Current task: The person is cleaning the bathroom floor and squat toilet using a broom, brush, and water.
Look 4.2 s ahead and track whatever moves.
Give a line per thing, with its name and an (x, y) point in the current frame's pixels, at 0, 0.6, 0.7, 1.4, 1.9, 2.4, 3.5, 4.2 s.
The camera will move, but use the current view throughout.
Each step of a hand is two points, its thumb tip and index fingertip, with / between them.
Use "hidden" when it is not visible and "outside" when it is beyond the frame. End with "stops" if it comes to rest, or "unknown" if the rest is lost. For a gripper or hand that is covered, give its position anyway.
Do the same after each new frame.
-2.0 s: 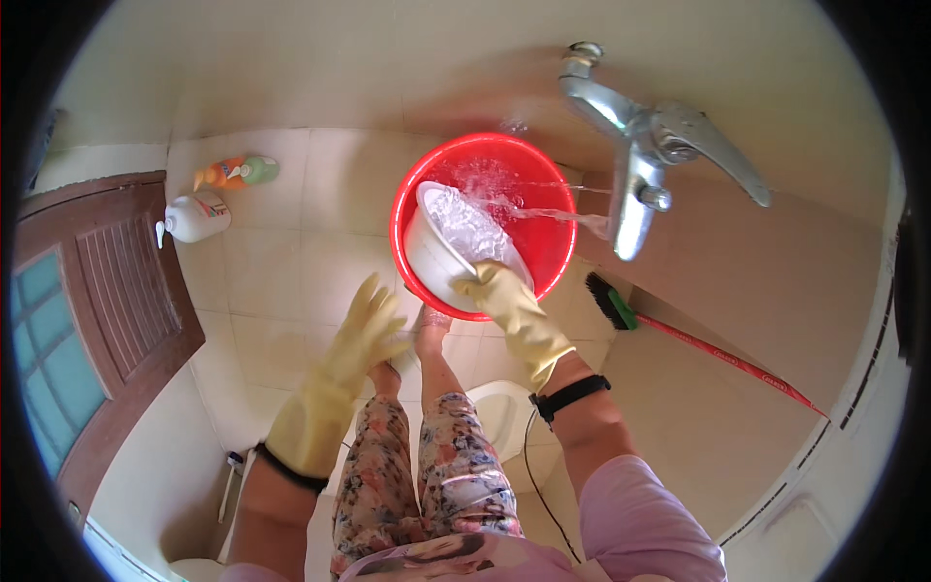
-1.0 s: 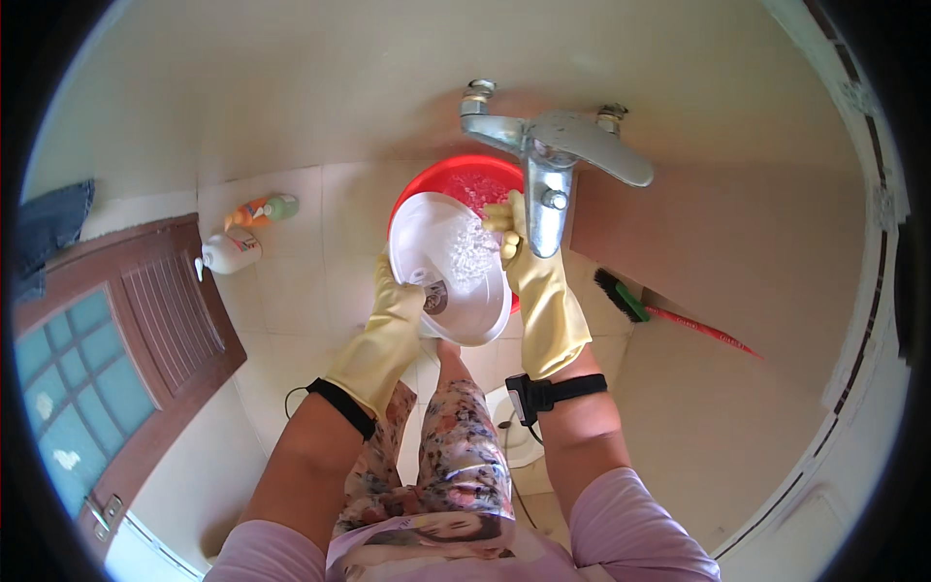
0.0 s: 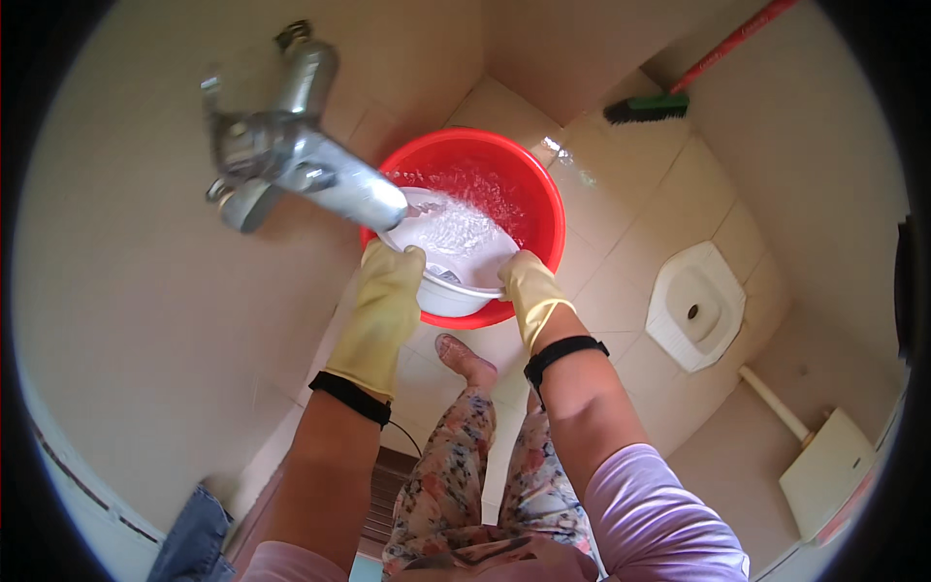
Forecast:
white plastic basin: (448, 255) (456, 239) (459, 239) (444, 241) (525, 250) (461, 292) (423, 241) (470, 252)
left hand: (410, 250)/(398, 232) (412, 271)/(406, 270) (416, 273)/(410, 270) (406, 295)/(404, 295) (474, 305)/(467, 296) (405, 334)/(395, 315) (427, 273)/(418, 265) (425, 311)/(401, 283)
right hand: (499, 259)/(511, 251) (504, 258)/(531, 233) (507, 261)/(536, 235) (548, 234)/(556, 199) (606, 260)/(619, 240) (521, 313)/(539, 304) (510, 252)/(525, 250) (521, 294)/(546, 283)

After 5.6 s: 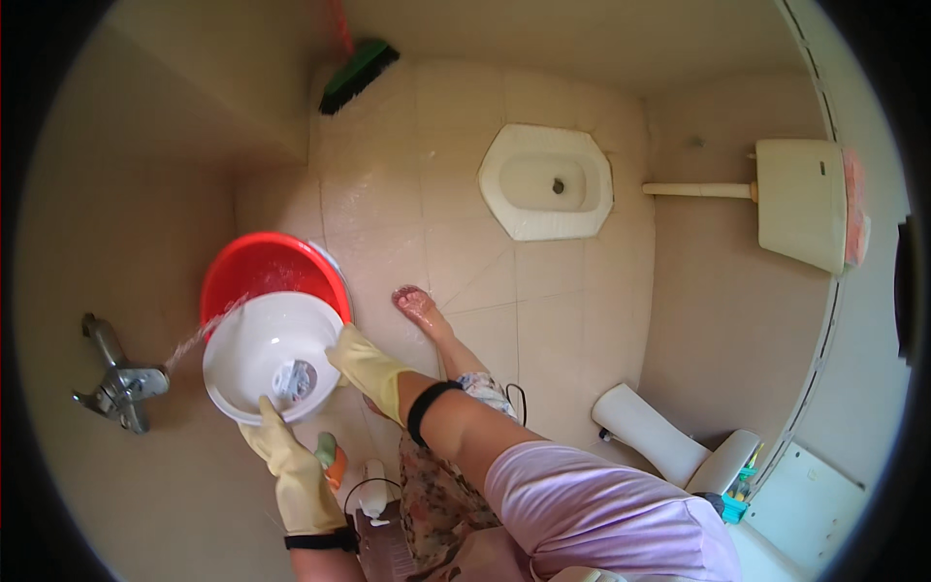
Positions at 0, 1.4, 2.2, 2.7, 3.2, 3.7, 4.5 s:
white plastic basin: (275, 358) (288, 317) (349, 390) (568, 403) (629, 440) (621, 458) (687, 438)
left hand: (264, 395)/(247, 392) (283, 366)/(274, 368) (317, 450)/(300, 420) (531, 447)/(517, 409) (354, 531)/(323, 494) (372, 565)/(341, 533) outside/(341, 567)
right hand: (330, 349)/(339, 336) (327, 314)/(343, 298) (397, 431)/(399, 402) (556, 451)/(554, 438) (611, 463)/(605, 458) (630, 479)/(618, 478) (699, 448)/(714, 442)

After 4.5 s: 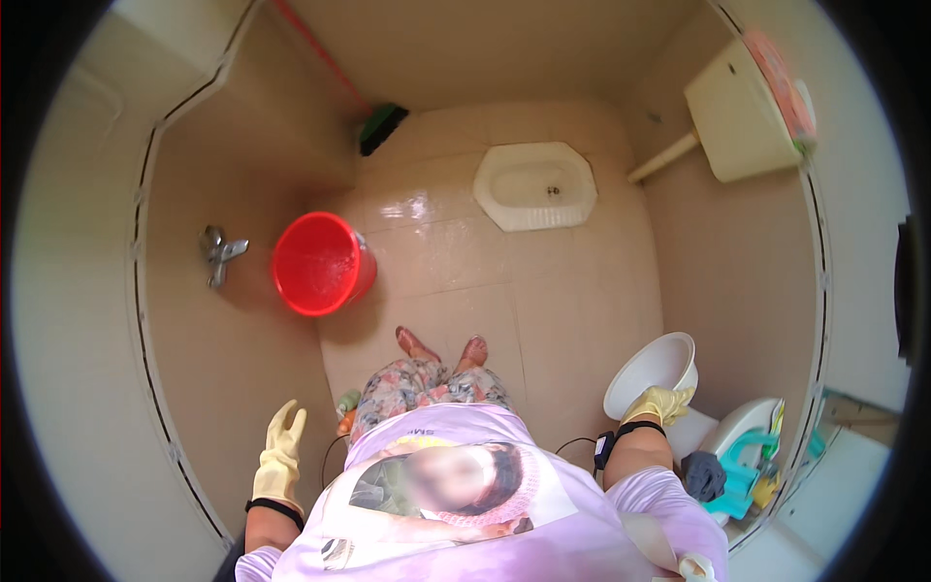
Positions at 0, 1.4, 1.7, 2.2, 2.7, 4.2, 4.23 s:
white plastic basin: (650, 378) (350, 233) (333, 303) (379, 474) (449, 455) stops
left hand: (304, 414)/(293, 401) (434, 497)/(444, 499) (425, 506)/(431, 510) (413, 497)/(416, 494) (474, 470)/(480, 469) stops
right hand: (667, 389)/(689, 386) (371, 208)/(363, 197) (343, 277)/(345, 274) (356, 451)/(356, 444) (335, 407)/(323, 408) (333, 430)/(327, 439) (339, 435)/(334, 446)

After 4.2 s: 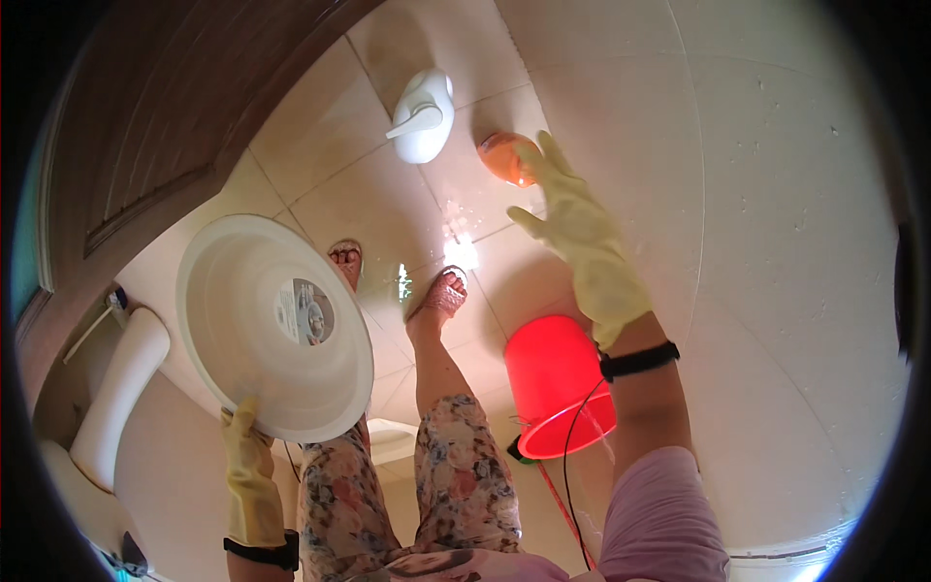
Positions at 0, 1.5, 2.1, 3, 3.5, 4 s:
white plastic basin: (275, 329) (282, 331) (287, 325) (570, 380) (596, 336) (565, 303)
white pump bottle: (422, 116) (465, 128) (565, 159) (527, 77) stops
left hand: (251, 402)/(246, 385) (257, 401)/(255, 383) (249, 409)/(241, 390) (490, 508)/(461, 456) (418, 456)/(386, 414) (403, 428)/(377, 393)
right hand: (524, 192)/(528, 144) (497, 137)/(499, 127) (596, 200)/(617, 172) (562, 423)/(560, 414) (613, 360)/(597, 362) (575, 334)/(577, 327)

